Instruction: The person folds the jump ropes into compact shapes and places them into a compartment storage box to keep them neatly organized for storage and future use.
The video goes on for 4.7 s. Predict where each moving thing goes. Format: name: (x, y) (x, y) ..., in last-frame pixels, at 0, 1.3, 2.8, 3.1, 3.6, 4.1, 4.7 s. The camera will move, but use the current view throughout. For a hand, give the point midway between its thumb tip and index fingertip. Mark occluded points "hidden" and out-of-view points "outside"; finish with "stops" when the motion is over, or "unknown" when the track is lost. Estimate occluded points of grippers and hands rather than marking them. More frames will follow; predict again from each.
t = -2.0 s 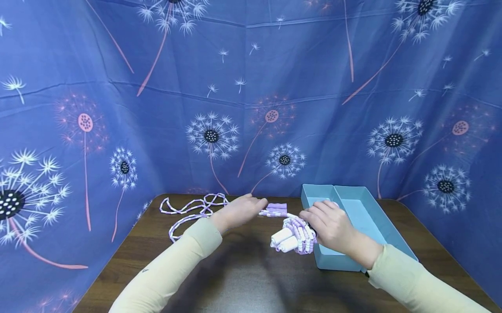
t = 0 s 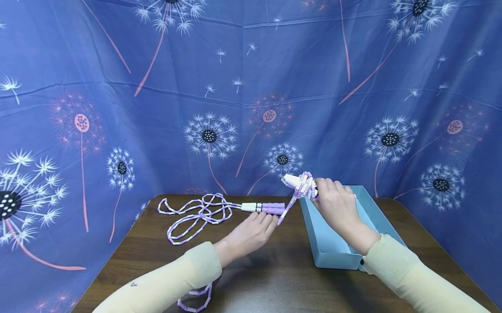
purple and white beaded jump rope: (304, 187) (299, 206) (280, 249) (279, 248) (281, 246) (286, 248) (289, 244)
left hand: (278, 223) (282, 227) (278, 200) (273, 199) (272, 201) (268, 199) (263, 205)
right hand: (323, 188) (325, 205) (298, 236) (296, 233) (296, 231) (299, 233) (307, 228)

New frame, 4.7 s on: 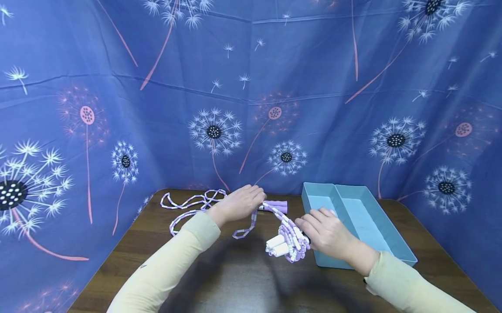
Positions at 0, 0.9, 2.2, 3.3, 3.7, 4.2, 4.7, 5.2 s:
purple and white beaded jump rope: (292, 242) (293, 218) (294, 197) (305, 188) (303, 194) (315, 177) (309, 183) (303, 194)
left hand: (267, 202) (271, 219) (268, 226) (281, 243) (287, 249) (280, 245) (298, 262) (298, 243)
right hand: (311, 226) (307, 209) (314, 194) (326, 193) (324, 200) (329, 191) (325, 195) (323, 203)

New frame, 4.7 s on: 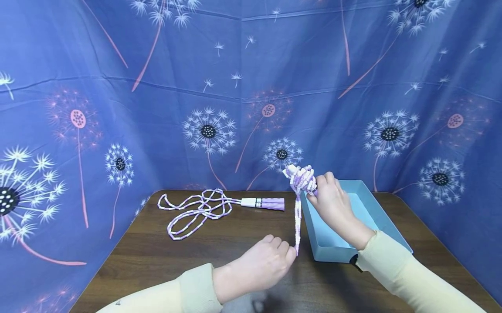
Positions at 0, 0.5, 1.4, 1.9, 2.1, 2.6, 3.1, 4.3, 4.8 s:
purple and white beaded jump rope: (303, 180) (297, 190) (282, 220) (278, 233) (276, 234) (281, 227) (284, 216) (292, 199) (292, 193)
left hand: (294, 258) (292, 239) (277, 205) (269, 196) (267, 197) (265, 193) (264, 198) (259, 208) (271, 220)
right hand: (319, 191) (318, 199) (305, 210) (296, 219) (294, 219) (296, 214) (296, 208) (305, 197) (304, 197)

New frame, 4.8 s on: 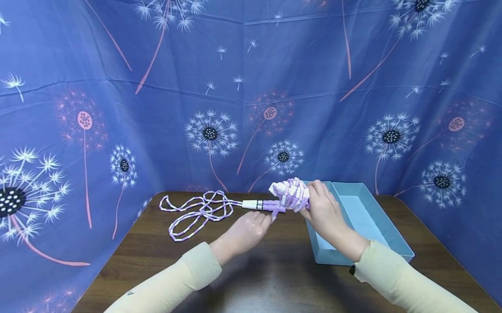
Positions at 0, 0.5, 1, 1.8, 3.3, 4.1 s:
left hand: (273, 222) (282, 231) (283, 232) (285, 214) (288, 209) (289, 206)

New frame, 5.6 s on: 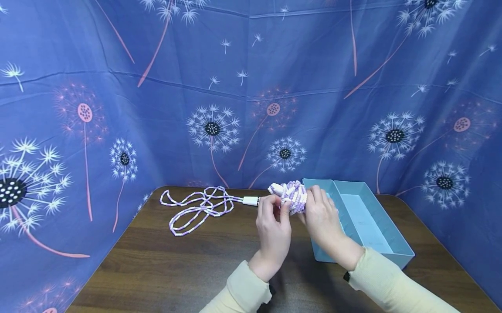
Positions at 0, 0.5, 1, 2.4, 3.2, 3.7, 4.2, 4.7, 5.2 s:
purple and white beaded jump rope: (294, 197) (297, 197) (293, 196) (297, 196) (298, 193) (296, 192) (301, 192) (303, 199) (303, 203)
left hand: (291, 202) (295, 204) (289, 202) (292, 197) (293, 200) (289, 196) (293, 196) (293, 206) (293, 219)

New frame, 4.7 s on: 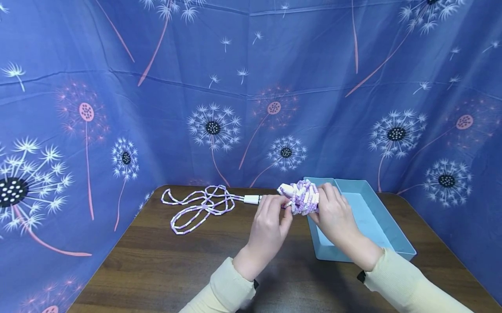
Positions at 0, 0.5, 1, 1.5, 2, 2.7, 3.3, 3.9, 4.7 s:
purple and white beaded jump rope: (304, 197) (304, 202) (307, 201) (324, 194) (349, 186) (361, 195) (366, 205) (366, 207) (363, 210)
left hand: (293, 205) (293, 218) (293, 213) (290, 215) (279, 210) (277, 206) (278, 205) (275, 206) (273, 207)
right hand: (318, 202) (315, 208) (319, 205) (340, 203) (365, 199) (376, 211) (382, 218) stops

